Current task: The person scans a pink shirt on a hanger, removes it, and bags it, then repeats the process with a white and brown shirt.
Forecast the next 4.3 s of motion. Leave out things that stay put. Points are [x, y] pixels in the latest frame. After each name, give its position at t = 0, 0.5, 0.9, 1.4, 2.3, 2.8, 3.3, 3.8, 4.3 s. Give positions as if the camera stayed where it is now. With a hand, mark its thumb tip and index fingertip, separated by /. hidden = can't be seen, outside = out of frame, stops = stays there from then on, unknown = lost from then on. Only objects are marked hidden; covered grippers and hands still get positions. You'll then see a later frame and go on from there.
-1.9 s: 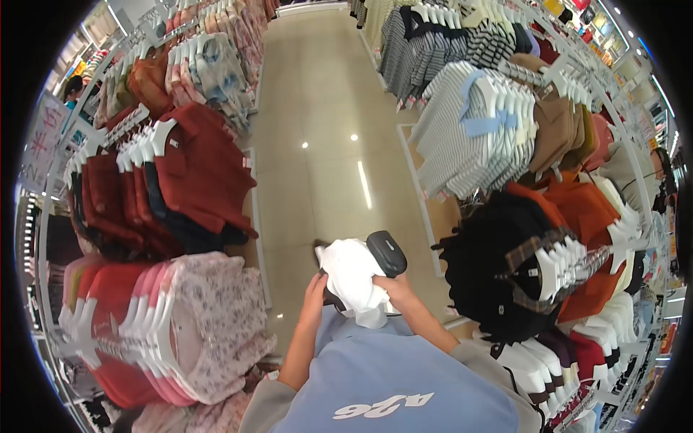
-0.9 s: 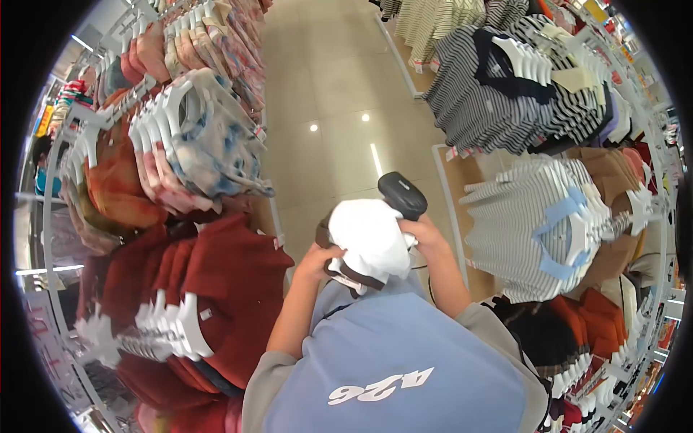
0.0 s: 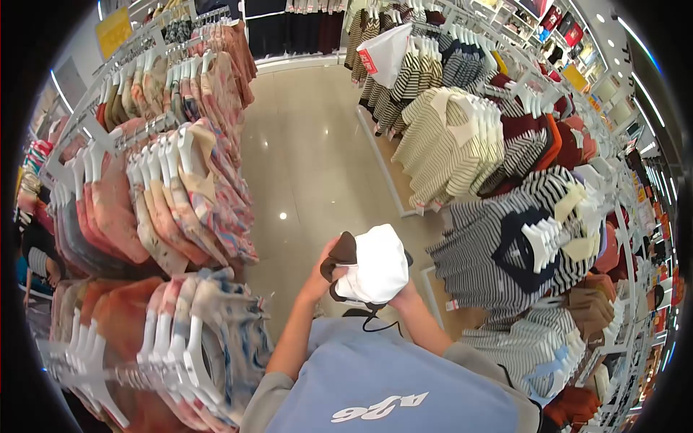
black barcode scanner: [406, 260] [372, 170] [382, 115] [386, 79] [392, 45] [399, 41] [376, 52] [295, 121] [277, 160]
white shirt with brown collar: [370, 266] [342, 180] [306, 117] [304, 83] [381, 33] [388, 45] [381, 32] hidden hidden
left hand: [348, 268]/[342, 242] [326, 185]/[328, 182] [293, 122]/[296, 124] [298, 89]/[294, 89] [373, 35]/[375, 34] [383, 47]/[396, 47] [364, 31]/[369, 32] [341, 61]/[342, 67] [350, 114]/[346, 113]
right hand: [391, 256]/[372, 250] [356, 178]/[354, 173] [374, 121]/[372, 117] [377, 82]/[377, 81] [381, 44]/[387, 43] [389, 37]/[394, 41] [368, 49]/[375, 53] [298, 114]/[293, 123] [281, 153]/[276, 157]

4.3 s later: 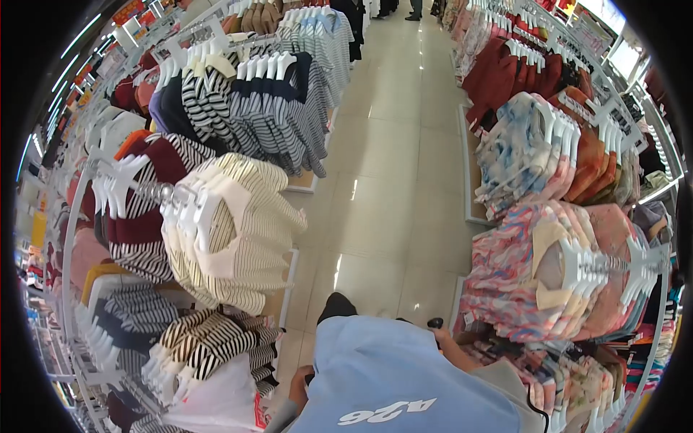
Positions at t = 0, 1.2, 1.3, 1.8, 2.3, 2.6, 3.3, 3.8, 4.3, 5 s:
black barcode scanner: [435, 324] [437, 192] [440, 160] [433, 107] [431, 89] [433, 73] [446, 48] [443, 40] [426, 18] [390, 1]
white shirt with brown collar: hidden hidden hidden [363, 4] [363, 4] [363, 4] [363, 4] [361, 1] outside [383, 16]
left hand: [315, 361]/[319, 366] [339, 144]/[339, 150] [338, 143]/[338, 149] [359, 103]/[360, 107] [361, 80]/[361, 84] [372, 64]/[370, 69] outside outside outside outside
right hand: [429, 330]/[433, 331] [429, 187]/[430, 196] [433, 158]/[434, 162] [427, 109]/[430, 111] [428, 90]/[431, 93] [436, 70]/[437, 72] [442, 48]/[443, 49] [441, 40]/[442, 40] [424, 19]/[425, 19] [391, 0]/[387, 3]

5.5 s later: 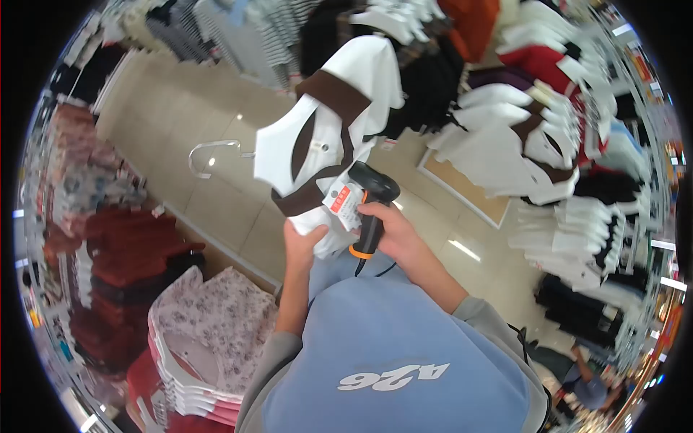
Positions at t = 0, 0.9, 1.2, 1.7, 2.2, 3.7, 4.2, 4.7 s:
black barcode scanner: [372, 192] [196, 84] [170, 98] [136, 74] [101, 85] [98, 43] [97, 37] [108, 28]
white shirt with brown collar: [341, 124] [141, 140] [134, 140] [145, 126] [136, 132] [94, 79] [106, 79] [86, 89]
white plastic hanger: [276, 155] [97, 147] [90, 150] [99, 123] [101, 117] [99, 63] [88, 59] [101, 50]
left hand: [326, 226]/[312, 204] [141, 145]/[136, 150] [128, 144]/[125, 149] [106, 146]/[106, 146] [96, 146]/[98, 142] [69, 79]/[73, 75] [89, 68]/[92, 63] [84, 68]/[84, 68]
right hand: [361, 207]/[356, 193] [203, 91]/[199, 91] [176, 103]/[173, 101] [133, 89]/[134, 84] [100, 96]/[99, 93] [96, 51]/[97, 50] [94, 42]/[95, 42] [106, 32]/[107, 31]

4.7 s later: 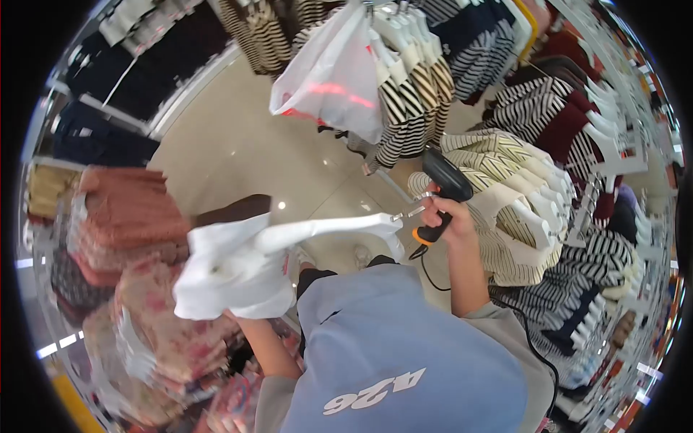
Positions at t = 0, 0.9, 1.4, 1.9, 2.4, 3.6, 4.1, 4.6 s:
black barcode scanner: [445, 180] [324, 156] [329, 82] [302, 81] [271, 59] [370, 292] [414, 357] hidden
white shirt with brown collar: [233, 265] [241, 102] [300, 79] [311, 39] [286, 79] hidden hidden hidden
white plastic hanger: [357, 225] [300, 143] hidden hidden hidden [353, 238] [431, 290] [503, 336]
white plastic bag with red print: [330, 81] [330, 81] [364, 70] [381, 60] [350, 70] [357, 78] stops
left hand: [251, 251]/[243, 236] [225, 146]/[241, 136] [279, 89]/[287, 81] [287, 41]/[302, 39] [320, 86]/[335, 84] [319, 214]/[357, 218] [413, 255]/[421, 256] [487, 318]/[488, 318]
right hand: [438, 203]/[432, 189] [305, 172]/[320, 153] [316, 90]/[336, 70] [281, 83]/[312, 70] [246, 70]/[274, 59] [340, 278]/[369, 284] [406, 345]/[403, 347] [380, 343]/[378, 344]

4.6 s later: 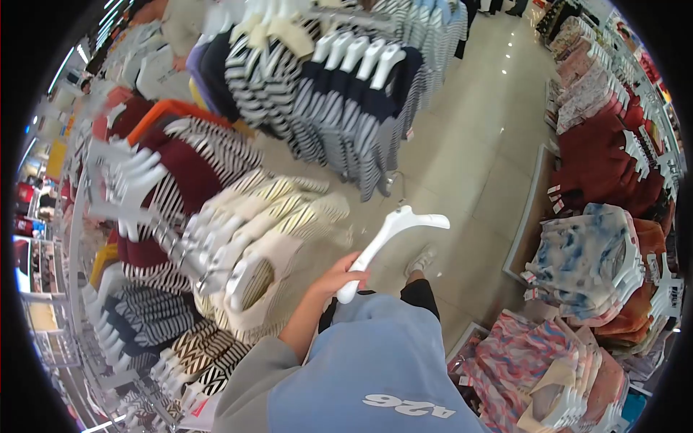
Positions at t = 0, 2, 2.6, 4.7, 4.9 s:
black barcode scanner: hidden [557, 118] [551, 85] [503, 21] [499, 25]
white plastic hanger: [395, 224] [513, 30] [506, 7] outside hidden
left hand: [367, 274]/[373, 260] [523, 38]/[515, 35] [511, 11]/[506, 9] [536, 71]/[534, 73] [544, 54]/[540, 54]
right hand: [440, 319]/[442, 320] [553, 115]/[554, 117] [548, 85]/[550, 88] [506, 25]/[506, 25] [503, 28]/[502, 27]

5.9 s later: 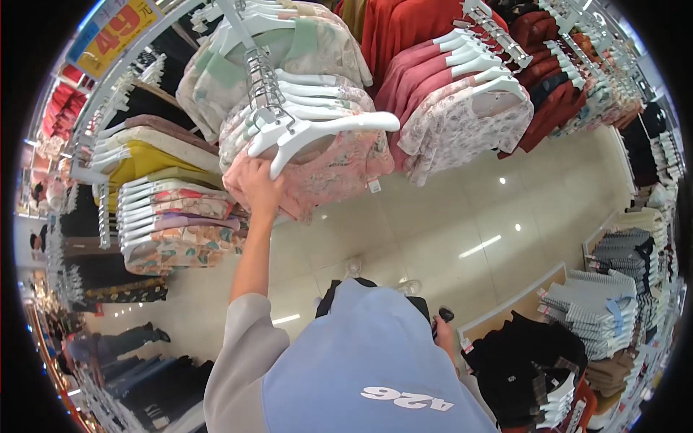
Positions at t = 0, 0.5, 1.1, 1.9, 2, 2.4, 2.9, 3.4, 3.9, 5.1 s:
black barcode scanner: [445, 316] [435, 319] [471, 334] [528, 297] [530, 293] [554, 275] [604, 211] [625, 209] [653, 176] [634, 184]
white plastic hanger: [306, 130] [364, 153] [354, 295] [562, 189] [573, 191] [526, 161] [551, 161] [609, 160] [640, 163] [634, 189]
left hand: [280, 172]/[271, 162] [318, 188]/[314, 182] [353, 301]/[348, 303] [558, 194]/[556, 194] [567, 193]/[565, 192] [529, 164]/[523, 164] [554, 161]/[550, 162] [609, 154]/[607, 153] [636, 151]/[636, 154] [651, 152]/[651, 153]
right hand: [433, 317]/[434, 319] [426, 320]/[427, 322] [463, 331]/[462, 334] [529, 287]/[525, 291] [536, 278]/[532, 283] [555, 263]/[551, 266] [602, 210]/[601, 213] [624, 206]/[622, 207] [652, 175]/[651, 174] [633, 180]/[633, 181]

